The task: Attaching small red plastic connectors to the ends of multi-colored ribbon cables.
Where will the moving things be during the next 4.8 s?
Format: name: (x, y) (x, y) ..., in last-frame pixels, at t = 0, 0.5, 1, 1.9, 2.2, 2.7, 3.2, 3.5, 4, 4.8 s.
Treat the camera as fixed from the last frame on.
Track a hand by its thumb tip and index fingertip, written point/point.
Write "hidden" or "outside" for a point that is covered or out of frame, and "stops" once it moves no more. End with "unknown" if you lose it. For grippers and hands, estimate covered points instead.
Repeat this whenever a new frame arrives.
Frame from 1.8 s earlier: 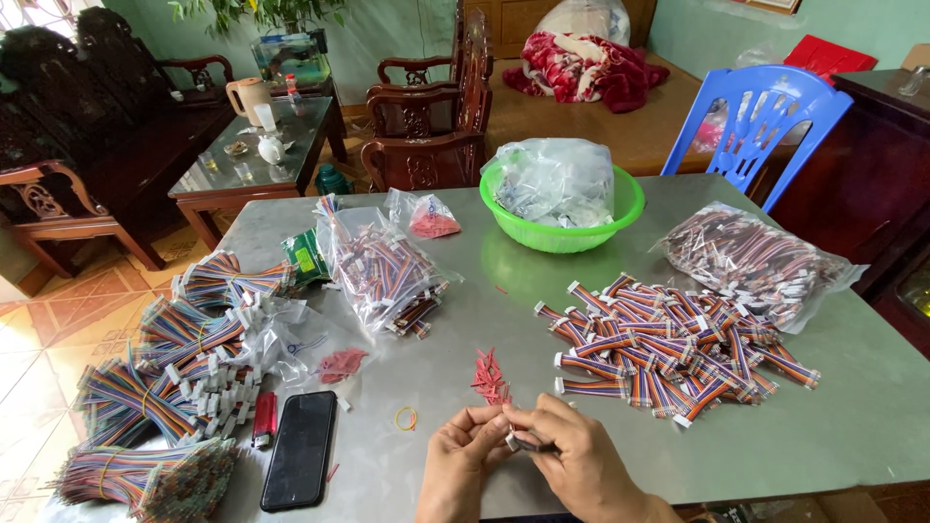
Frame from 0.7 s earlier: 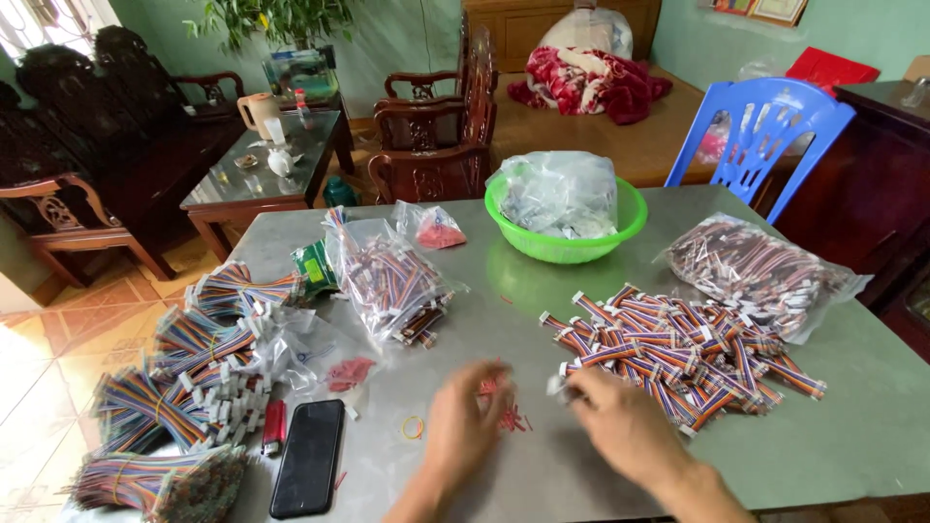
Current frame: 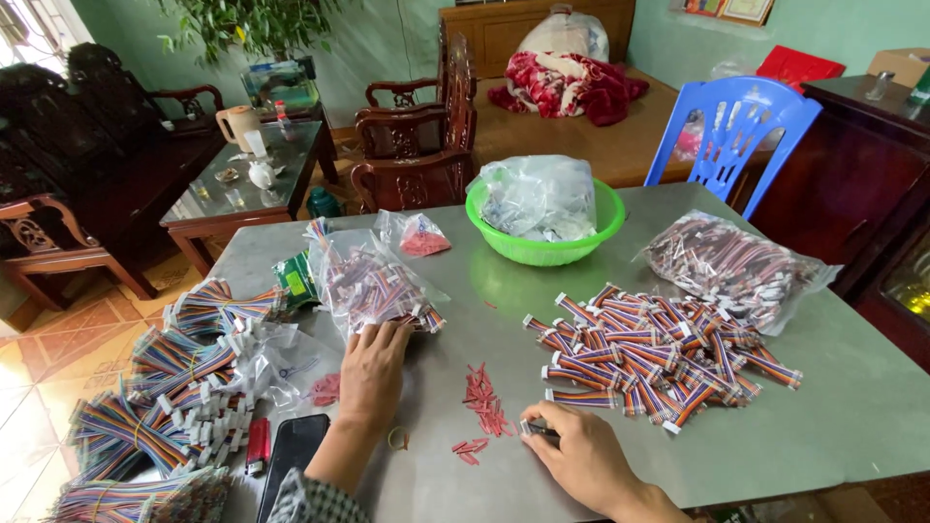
small black hand tool: (541, 430) (541, 419) (545, 420) (551, 416) (561, 427) (523, 461) (531, 437) (524, 447) (525, 438) (503, 446)
multi-colored ribbon cable: hidden (463, 362) (464, 343) (474, 390) (491, 401) (500, 438) (507, 438) (509, 445) (512, 436) (556, 364)
left hand: (393, 350)/(409, 325) (401, 404)/(420, 387) (448, 357)/(455, 325) (457, 423)/(450, 409) (462, 430)/(462, 410) (489, 443)/(490, 429) (492, 444)/(494, 431) (498, 445)/(499, 433) (498, 443)/(497, 431) (420, 366)/(433, 341)
right hand: (527, 438)/(527, 426) (526, 426)/(528, 424) (529, 425)/(525, 421) (548, 424)/(526, 418) (549, 435)/(527, 423) (515, 444)/(498, 426) (507, 458)/(513, 438) (519, 452)/(537, 460) (509, 458)/(517, 437) (486, 466)/(487, 455)

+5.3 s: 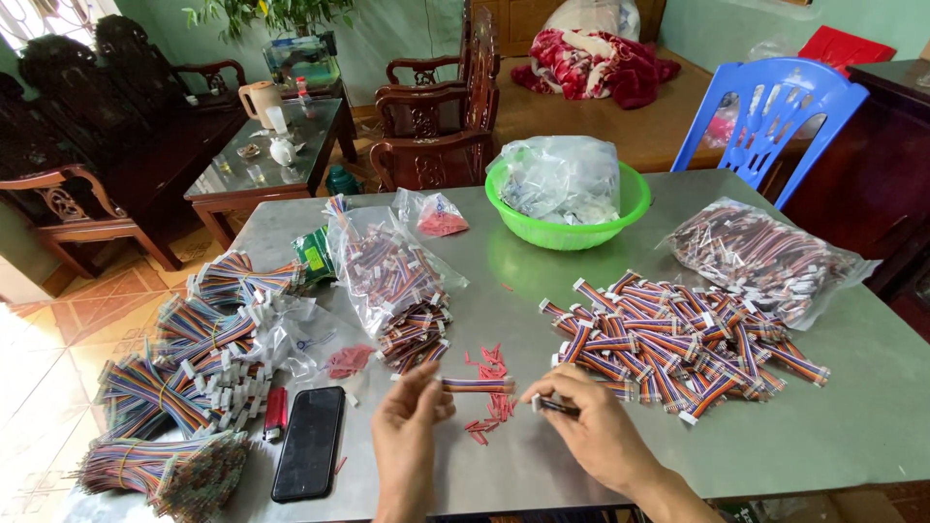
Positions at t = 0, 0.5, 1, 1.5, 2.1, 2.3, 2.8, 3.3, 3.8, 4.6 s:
small black hand tool: (555, 407) (552, 438) (540, 430) (538, 423) (584, 371) (577, 379) (497, 421) (553, 395) (544, 429) (540, 419)
multi-colored ribbon cable: (475, 385) (524, 414) (526, 421) (528, 418) (568, 367) hidden hidden hidden hidden hidden
multi-colored ribbon cable: hidden hidden hidden hidden hidden (438, 359) (438, 367) (471, 348) (518, 413) (526, 416)
left hand: (439, 384)/(439, 364) (509, 416)/(510, 402) (516, 421)/(519, 405) (517, 422)/(516, 409) (464, 387)/(441, 343) (449, 387)/(437, 384) (444, 376)/(444, 365) (439, 352)/(447, 337) (509, 413)/(510, 400) (512, 415)/(513, 405)
right hand: (539, 409)/(522, 406) (543, 419)/(535, 393) (521, 430)/(506, 405) (535, 426)/(553, 437) (586, 378)/(592, 376) (564, 382)/(563, 382) (494, 432)/(495, 419) (541, 401)/(525, 383) (525, 422)/(516, 401) (534, 419)/(553, 433)

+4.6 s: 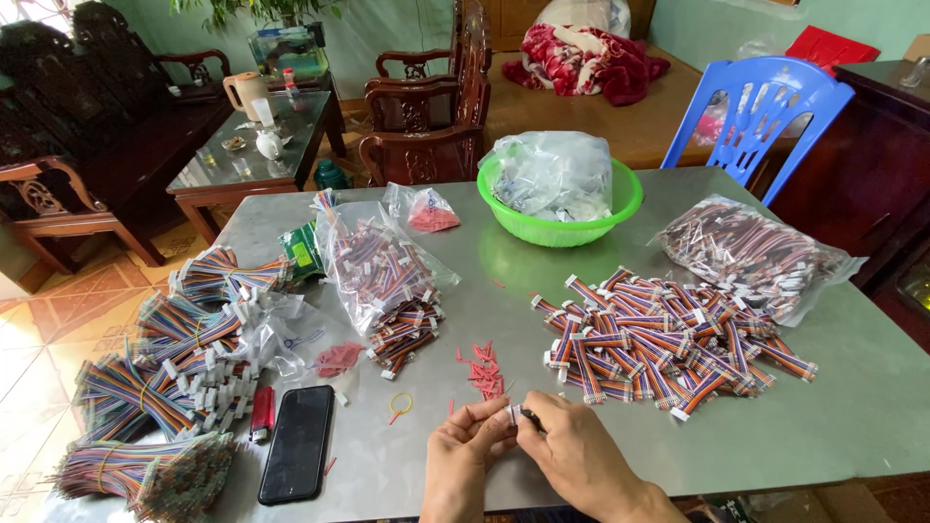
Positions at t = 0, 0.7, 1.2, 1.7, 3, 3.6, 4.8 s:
small black hand tool: (532, 418) (607, 357) (576, 289) (531, 294) (594, 411) (558, 441) (580, 374)
multi-colored ribbon cable: (517, 415) (595, 349) hidden hidden hidden hidden hidden
multi-colored ribbon cable: hidden hidden hidden hidden (457, 329) (532, 427) (565, 365)
left hand: (504, 414)/(505, 404) (438, 344)/(424, 314) (408, 383)/(425, 361) (405, 379)/(412, 358) (435, 317)/(452, 314) (522, 421)/(529, 410) (478, 385)/(478, 356)
right hand: (526, 418)/(545, 432) (602, 362)/(605, 351) (569, 297)/(566, 295) (539, 295)/(536, 295) (581, 418)/(562, 390) (533, 437)/(523, 410) (578, 386)/(585, 382)

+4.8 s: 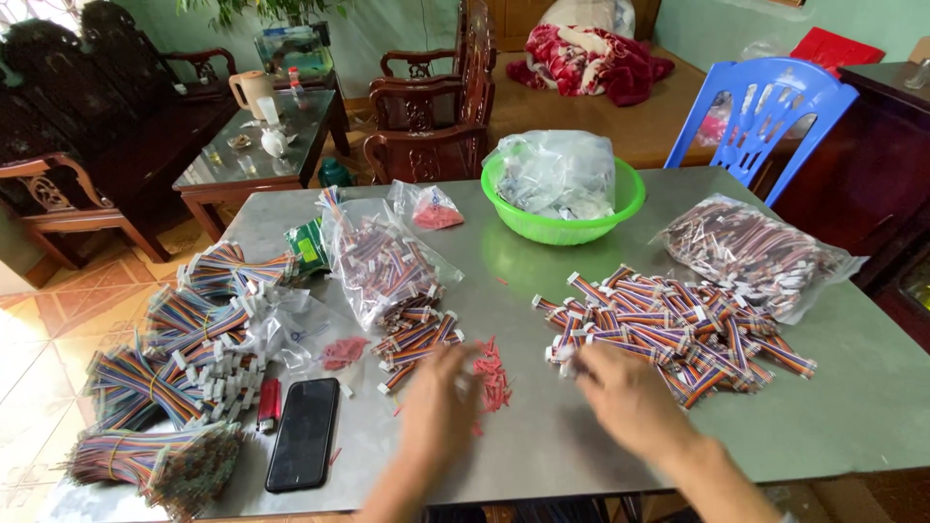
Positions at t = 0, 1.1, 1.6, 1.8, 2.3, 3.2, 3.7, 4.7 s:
small black hand tool: (581, 368) (479, 397) (538, 422) (538, 421) (541, 407) (585, 360) (489, 392) (542, 422)
multi-colored ribbon cable: hidden (384, 360) (510, 394) (516, 404) (521, 406) (571, 356) hidden hidden
multi-colored ribbon cable: (400, 376) (400, 376) (400, 376) (400, 376) (400, 376) (435, 379) (381, 369) (508, 393)
left hand: (481, 378)/(481, 349) (356, 364)/(358, 350) (488, 400)/(491, 383) (502, 406)/(502, 396) (505, 405)/(507, 396) (456, 376)/(451, 360) (389, 375)/(380, 384) (485, 396)/(489, 379)
right hand: (580, 380)/(587, 376) (493, 402)/(478, 392) (528, 403)/(518, 373) (524, 417)/(510, 393) (528, 411)/(533, 417) (583, 370)/(581, 361) (489, 401)/(473, 393) (531, 403)/(518, 375)

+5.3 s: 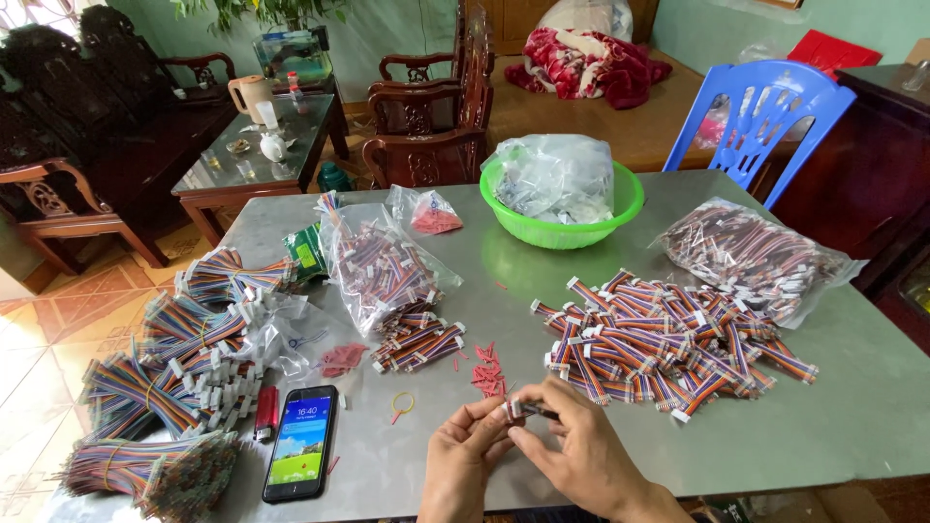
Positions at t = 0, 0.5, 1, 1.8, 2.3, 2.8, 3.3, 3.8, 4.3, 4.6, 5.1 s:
small black hand tool: (539, 411) (543, 420) (524, 423) (518, 417) (515, 413) (472, 417) (547, 426) (540, 432) (536, 421) (524, 420) (587, 363)
multi-colored ribbon cable: (517, 410) (521, 416) (532, 410) (592, 349) hidden hidden hidden hidden hidden hidden hidden
multi-colored ribbon cable: hidden hidden hidden hidden hidden (404, 363) (508, 393) (512, 415) (519, 415) (526, 409) (574, 360)
left hand: (503, 411)/(503, 403) (504, 413)/(506, 403) (510, 419)/(509, 410) (469, 332)/(459, 309) (435, 316)/(443, 306) (383, 377)/(380, 363) (478, 403)/(480, 389) (503, 416)/(507, 403) (501, 412)/(504, 403) (508, 416)/(509, 405) (459, 359)/(470, 352)
right hand: (516, 431)/(514, 408) (531, 420)/(548, 430) (523, 426)/(538, 438) (579, 368)/(587, 337) (499, 426)/(498, 422) (482, 418)/(479, 417) (521, 420)/(506, 402) (516, 428)/(507, 405) (527, 420)/(544, 433) (523, 421)/(536, 433) (585, 370)/(584, 365)

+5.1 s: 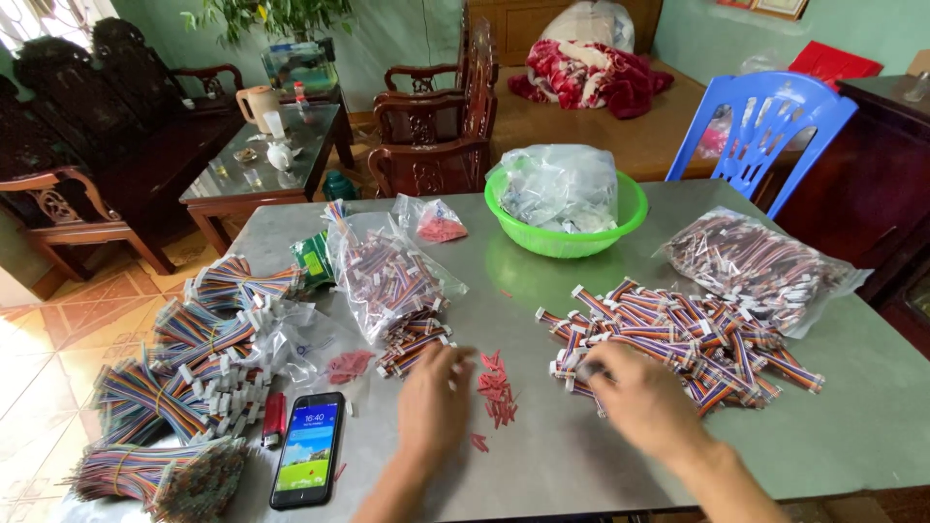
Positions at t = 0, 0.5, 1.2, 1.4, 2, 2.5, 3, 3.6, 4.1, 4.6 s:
small black hand tool: (591, 369) (507, 400) (470, 369) (514, 368) (534, 434) (540, 423) (536, 424) (531, 421) (605, 356) (594, 390)
multi-colored ribbon cable: hidden (441, 342) (404, 393) (434, 388) (510, 420) (517, 418) (518, 420) (520, 419) (592, 348) hidden
left hand: (464, 365)/(475, 358) (443, 346)/(442, 345) (375, 393)/(377, 379) (406, 391)/(404, 382) (501, 421)/(503, 407) (500, 420)/(501, 413) (501, 422)/(503, 414) (499, 420)/(501, 413) outside/(575, 421) unknown
right hand: (589, 375)/(588, 371) (499, 408)/(490, 396) (486, 374)/(471, 368) (502, 372)/(491, 375) (516, 429)/(504, 408) (527, 425)/(537, 435) (529, 428)/(548, 438) (517, 435)/(524, 422) (588, 366)/(595, 349) (577, 393)/(587, 392)

